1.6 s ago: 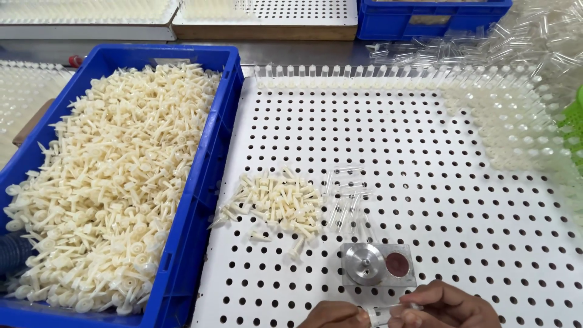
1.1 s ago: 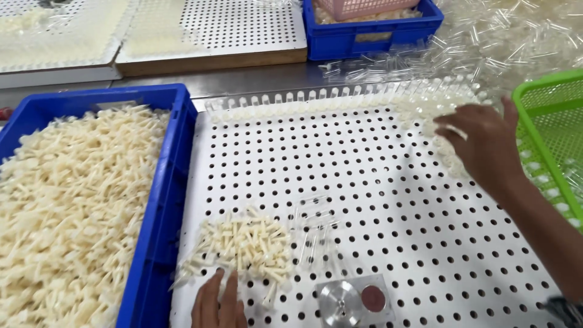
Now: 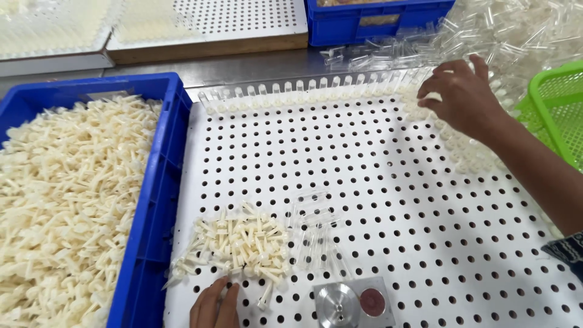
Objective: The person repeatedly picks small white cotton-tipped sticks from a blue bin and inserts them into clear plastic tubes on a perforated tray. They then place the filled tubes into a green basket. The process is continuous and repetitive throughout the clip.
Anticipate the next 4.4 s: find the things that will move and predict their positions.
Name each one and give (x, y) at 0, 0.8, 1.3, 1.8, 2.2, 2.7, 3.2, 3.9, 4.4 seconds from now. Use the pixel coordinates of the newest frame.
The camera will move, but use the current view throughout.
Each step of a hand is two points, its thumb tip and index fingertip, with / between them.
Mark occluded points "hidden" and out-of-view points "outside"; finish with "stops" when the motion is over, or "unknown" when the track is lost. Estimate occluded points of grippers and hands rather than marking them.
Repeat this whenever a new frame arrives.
clear plastic tube: hidden outside (404, 324) (431, 299) (421, 292) (424, 290) (393, 283) (389, 315) (354, 317)
white plastic applicator stick: hidden outside outside hidden hidden hidden outside outside (331, 319)
left hand: (228, 302)/(234, 287) outside (29, 224)/(31, 224) (78, 195)/(83, 197) (85, 213)/(93, 205) (93, 217)/(95, 213) (102, 212)/(103, 216) (48, 205)/(46, 220) (52, 200)/(49, 211)
right hand: (421, 103)/(423, 98) outside/(394, 310) (419, 315)/(407, 299) (447, 294)/(438, 278) (438, 291)/(430, 270) (433, 285)/(427, 272) (408, 296)/(396, 269) (403, 318)/(397, 298) (383, 305)/(368, 299)

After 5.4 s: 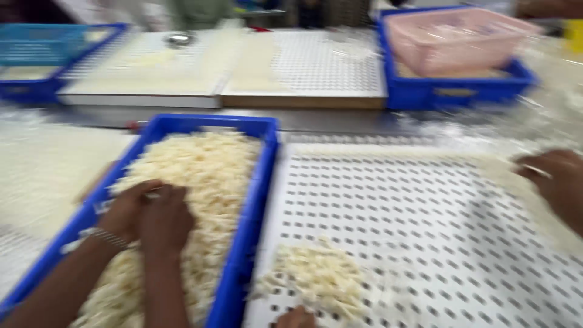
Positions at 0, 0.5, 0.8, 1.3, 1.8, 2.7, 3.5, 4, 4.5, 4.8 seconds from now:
clear plastic tube: hidden (394, 247) (382, 241) (506, 304) outside outside outside (522, 185) hidden hidden
white plastic applicator stick: hidden hidden hidden (343, 308) outside outside outside (520, 197) hidden hidden
left hand: (176, 212)/(176, 214) (207, 218)/(206, 222) (291, 310)/(295, 300) (342, 326)/(344, 313) outside/(373, 323) outside (185, 181)/(182, 184) (184, 185)/(181, 181) (183, 182)/(179, 186) (185, 194)/(177, 200)
right hand: (509, 169)/(507, 164) (463, 205)/(458, 189) (416, 228)/(414, 216) (472, 301)/(470, 285) outside outside outside (520, 186)/(520, 178) (460, 219)/(456, 202) (387, 261)/(371, 253)

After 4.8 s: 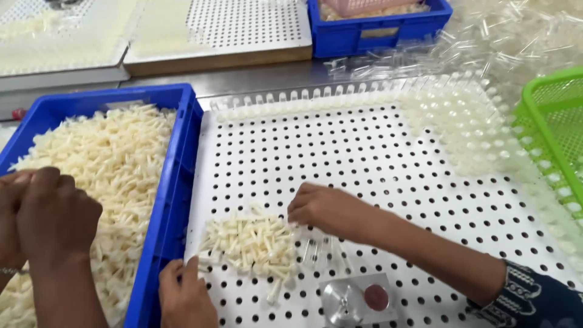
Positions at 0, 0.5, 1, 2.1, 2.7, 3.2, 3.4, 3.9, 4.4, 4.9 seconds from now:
clear plastic tube: (297, 226) (353, 207) (419, 268) (403, 286) (410, 313) (402, 302) (413, 321) outside (417, 228) (435, 117)
white plastic applicator stick: hidden hidden hidden (269, 290) (290, 303) (305, 303) (334, 327) outside (389, 235) (430, 126)
left hand: (60, 201)/(51, 211) (12, 194)/(1, 194) outside/(265, 318) (273, 301)/(263, 295) (289, 312)/(277, 299) (302, 313)/(296, 299) outside/(326, 319) outside (318, 311)/(299, 290) (281, 305)/(269, 287)
right hand: (306, 223)/(290, 219) (364, 222)/(350, 199) (425, 281)/(420, 258) (415, 294)/(411, 267) outside/(413, 299) (415, 322)/(408, 292) (430, 327)/(424, 300) outside/(409, 317) (446, 233)/(444, 226) (430, 128)/(432, 116)

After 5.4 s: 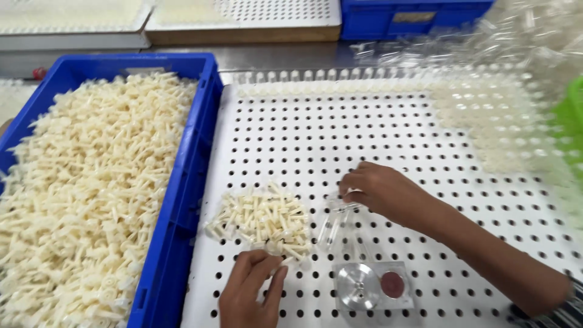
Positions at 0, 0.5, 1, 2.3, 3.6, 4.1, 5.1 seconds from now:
clear plastic tube: (344, 194) (467, 267) (413, 280) (386, 310) (553, 169) (497, 127) hidden
white plastic applicator stick: (282, 261) (276, 281) (298, 280) (362, 319) (529, 172) (489, 139) hidden
left hand: (283, 272)/(277, 260) (283, 286)/(275, 273) (304, 285)/(299, 270) outside/(361, 312) (283, 268)/(274, 239) (260, 272)/(256, 258) (290, 290)/(289, 285)
right hand: (346, 202)/(345, 194) (476, 272)/(473, 256) (427, 290)/(419, 266) (399, 301)/(401, 299) (554, 189)/(562, 165) (488, 136)/(490, 124) (448, 245)/(448, 238)

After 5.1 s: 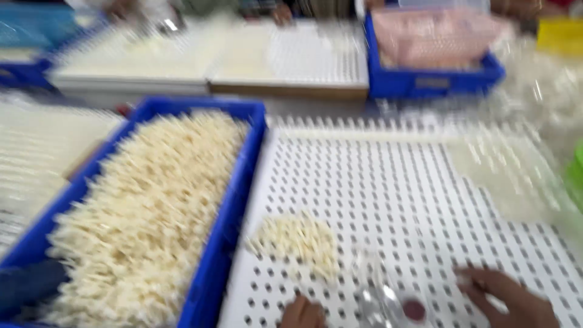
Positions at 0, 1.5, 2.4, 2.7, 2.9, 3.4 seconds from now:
clear plastic tube: (460, 280) outside (489, 180) hidden hidden hidden
white plastic applicator stick: hidden outside (483, 187) hidden hidden hidden
clear plastic tube: hidden hidden hidden hidden (367, 256) (465, 295)
white plastic applicator stick: hidden hidden hidden hidden (281, 286) (284, 273)
left hand: (306, 319)/(305, 313) outside (288, 300)/(284, 280) (285, 296)/(282, 278) (280, 297)/(280, 284) (288, 291)/(280, 265)
right hand: (464, 286)/(464, 279) outside (488, 190)/(487, 173) (397, 254)/(375, 245) (383, 266)/(364, 253) (471, 309)/(466, 285)

